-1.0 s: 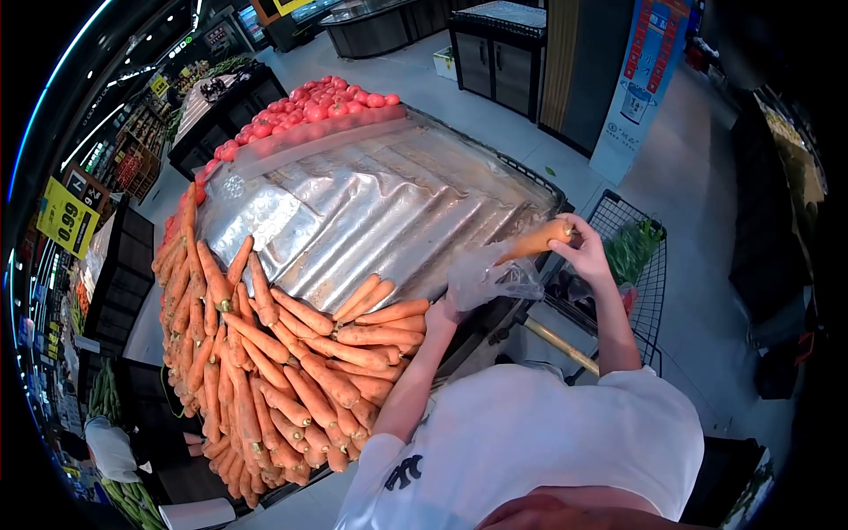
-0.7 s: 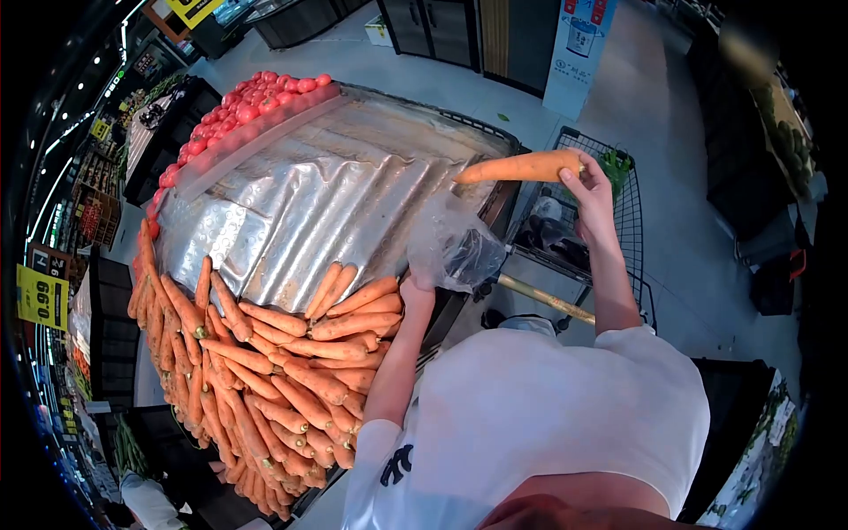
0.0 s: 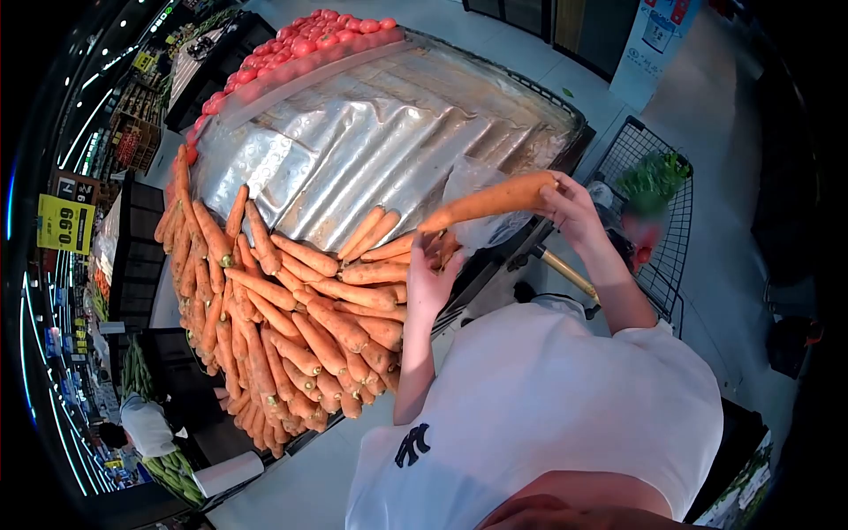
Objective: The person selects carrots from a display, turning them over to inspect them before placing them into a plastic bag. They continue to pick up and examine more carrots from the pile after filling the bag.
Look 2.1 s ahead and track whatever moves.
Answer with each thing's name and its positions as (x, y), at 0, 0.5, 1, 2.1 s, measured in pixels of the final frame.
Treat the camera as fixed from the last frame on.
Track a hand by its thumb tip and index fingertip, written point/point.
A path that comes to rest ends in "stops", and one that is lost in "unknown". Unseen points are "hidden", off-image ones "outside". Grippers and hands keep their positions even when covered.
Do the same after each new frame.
large orange carrot: (490, 200) (402, 298) (342, 332) (343, 341)
left hand: (455, 259)/(425, 224) (381, 299)/(355, 286) (363, 333)/(351, 320) (490, 274)/(478, 236)
right hand: (544, 186)/(534, 174) (450, 252)/(452, 287) (439, 299)/(438, 308) (541, 226)/(505, 180)

